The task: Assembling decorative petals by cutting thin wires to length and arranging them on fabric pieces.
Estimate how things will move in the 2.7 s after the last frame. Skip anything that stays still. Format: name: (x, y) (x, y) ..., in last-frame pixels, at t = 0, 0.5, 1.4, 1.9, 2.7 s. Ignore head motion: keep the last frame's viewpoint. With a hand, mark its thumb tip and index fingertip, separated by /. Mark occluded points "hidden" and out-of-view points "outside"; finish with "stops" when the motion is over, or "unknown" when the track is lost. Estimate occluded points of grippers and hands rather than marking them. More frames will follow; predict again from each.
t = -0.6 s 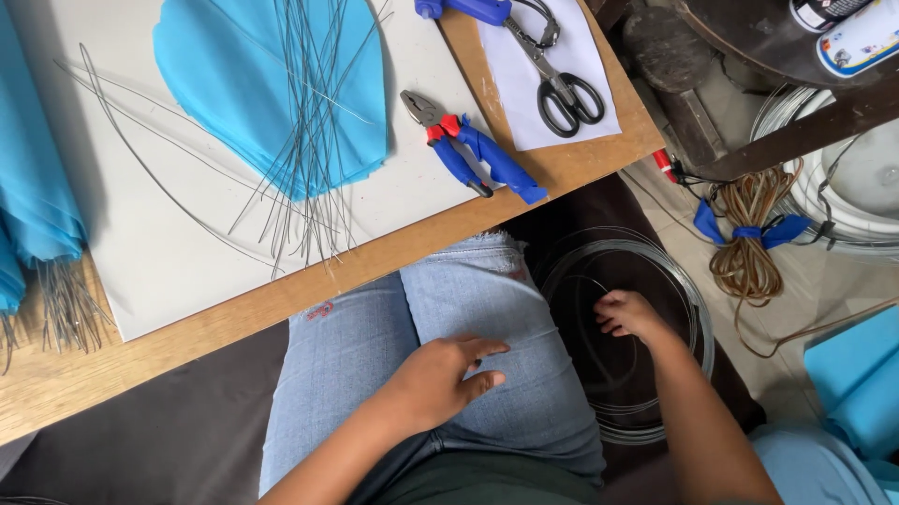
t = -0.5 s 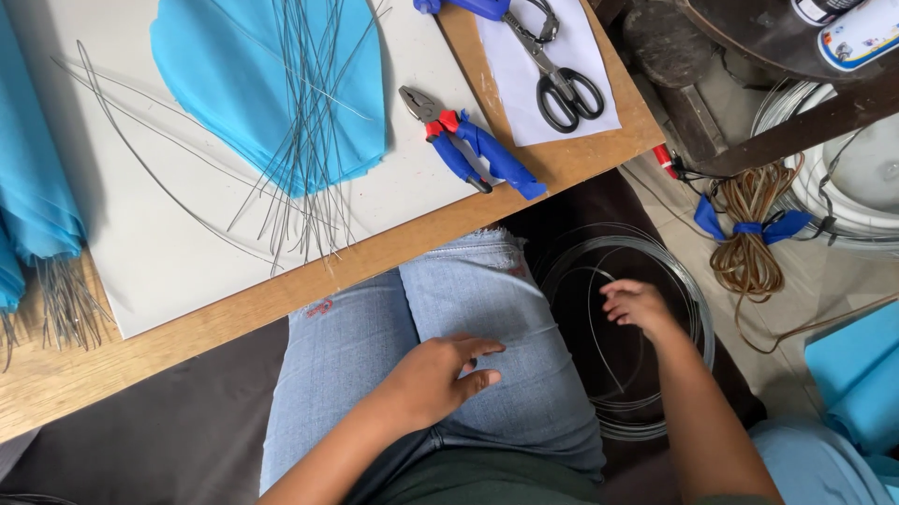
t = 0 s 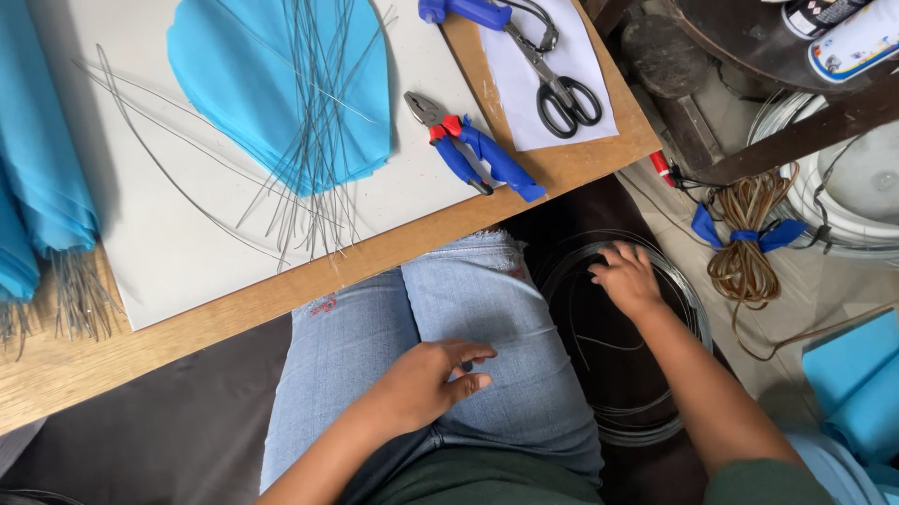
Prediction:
thin silver wire strand: (575, 320) (588, 314) (410, 280) (379, 295) (377, 294)
left hand: (488, 379)/(496, 355) (464, 380)/(471, 355) (430, 350)/(431, 295) (412, 342)/(402, 324) (402, 336)/(394, 314)
right hand: (597, 280)/(592, 269) (600, 259)/(604, 252) (492, 346)/(479, 348) (447, 366)/(433, 378) (426, 360)/(412, 373)

